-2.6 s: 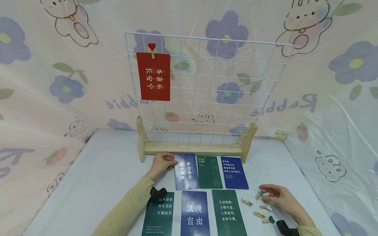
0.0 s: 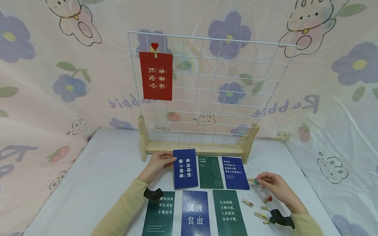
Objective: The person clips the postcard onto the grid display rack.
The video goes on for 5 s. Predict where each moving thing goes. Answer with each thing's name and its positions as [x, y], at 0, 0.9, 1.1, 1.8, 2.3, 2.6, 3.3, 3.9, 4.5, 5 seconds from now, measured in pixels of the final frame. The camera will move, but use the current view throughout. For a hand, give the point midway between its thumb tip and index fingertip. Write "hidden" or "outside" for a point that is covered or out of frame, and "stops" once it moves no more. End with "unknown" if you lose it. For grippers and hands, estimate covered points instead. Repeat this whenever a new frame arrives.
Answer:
blue postcard with sideways white text: [185, 168] [186, 167] [187, 166] [186, 163] [186, 161] [186, 159] [188, 152] [191, 144] [194, 133] [196, 124]
wooden clip with teal heart: [253, 180] [247, 175] [245, 175] [240, 169] [236, 164] [234, 161] [226, 149] [221, 143] [216, 136] [216, 127]
left hand: [176, 158] [177, 156] [177, 155] [177, 153] [177, 150] [178, 149] [179, 141] [182, 133] [185, 122] [186, 113]
right hand: [259, 180] [252, 174] [250, 173] [242, 166] [240, 161] [237, 157] [230, 148] [225, 141] [221, 134] [221, 124]

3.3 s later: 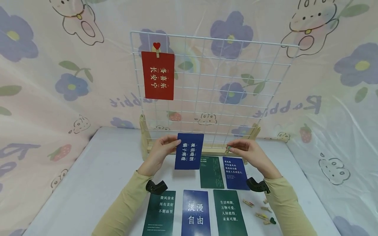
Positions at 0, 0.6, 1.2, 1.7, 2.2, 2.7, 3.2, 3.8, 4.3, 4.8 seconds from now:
blue postcard with sideways white text: [189, 151] [192, 144] [196, 133] [198, 124] [195, 110] [193, 96] [189, 85] [190, 81] stops
wooden clip with teal heart: [227, 149] [223, 143] [217, 136] [218, 126] [216, 110] [214, 97] [213, 80] [211, 59] [203, 51] [197, 51]
left hand: [180, 141] [183, 133] [186, 122] [187, 113] [185, 96] [180, 81] [177, 71] [177, 66] [180, 64] [179, 63]
right hand: [231, 148] [227, 141] [222, 134] [222, 124] [222, 106] [220, 93] [218, 76] [217, 53] [208, 44] [202, 44]

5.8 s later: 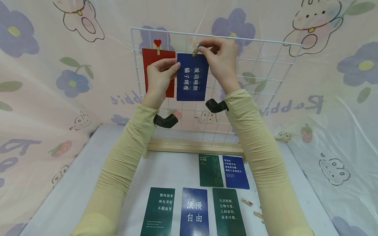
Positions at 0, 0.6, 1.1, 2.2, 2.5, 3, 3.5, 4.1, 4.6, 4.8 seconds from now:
left hand: [180, 60] [180, 59] [181, 59] [180, 60] [180, 61] [179, 62] [177, 69] [177, 76] [176, 80] [174, 82]
right hand: [201, 43] [198, 42] [197, 42] [202, 47] [207, 52] [211, 63] [210, 75] [214, 80] stops

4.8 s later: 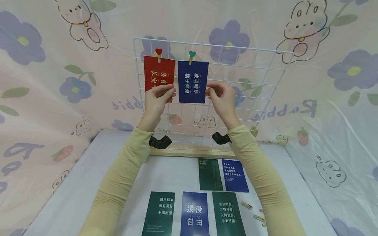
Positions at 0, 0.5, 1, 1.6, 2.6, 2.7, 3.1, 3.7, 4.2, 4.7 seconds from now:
left hand: [174, 87] [176, 99] [182, 120] [185, 140] [195, 163] [195, 164] [196, 164] [200, 161] stops
right hand: [210, 86] [210, 100] [215, 117] [228, 139] [243, 172] [243, 174] [249, 183] [255, 190] [255, 192] [268, 194]

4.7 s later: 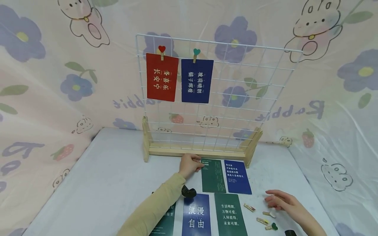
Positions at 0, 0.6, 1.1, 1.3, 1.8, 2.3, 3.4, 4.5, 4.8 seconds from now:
green postcard with faint large characters: [213, 176] [213, 176] [213, 176] [213, 176] [212, 175] [210, 174] [203, 164] stops
left hand: [204, 163] [205, 164] [205, 164] [205, 165] [203, 164] [202, 163] [194, 152] stops
right hand: [271, 196] [280, 194] [282, 197] [281, 199] [277, 200] [276, 201] stops

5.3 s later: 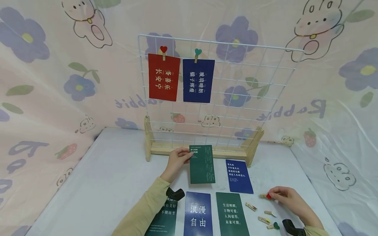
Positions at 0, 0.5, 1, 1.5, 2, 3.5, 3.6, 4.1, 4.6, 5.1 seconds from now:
green postcard with faint large characters: [202, 165] [201, 164] [201, 164] [200, 162] [202, 159] [210, 145] [211, 144] [215, 132] [218, 121] [224, 112]
wooden clip with red heart: [265, 196] [262, 185] [253, 178] [249, 177] [249, 172] [245, 142] [245, 141] [247, 127] [249, 114] [248, 101]
left hand: [193, 153] [193, 153] [193, 153] [192, 151] [195, 148] [201, 133] [201, 132] [205, 120] [208, 109] [214, 97]
right hand: [271, 195] [266, 184] [257, 178] [252, 176] [252, 168] [248, 142] [248, 139] [251, 125] [253, 112] [253, 99]

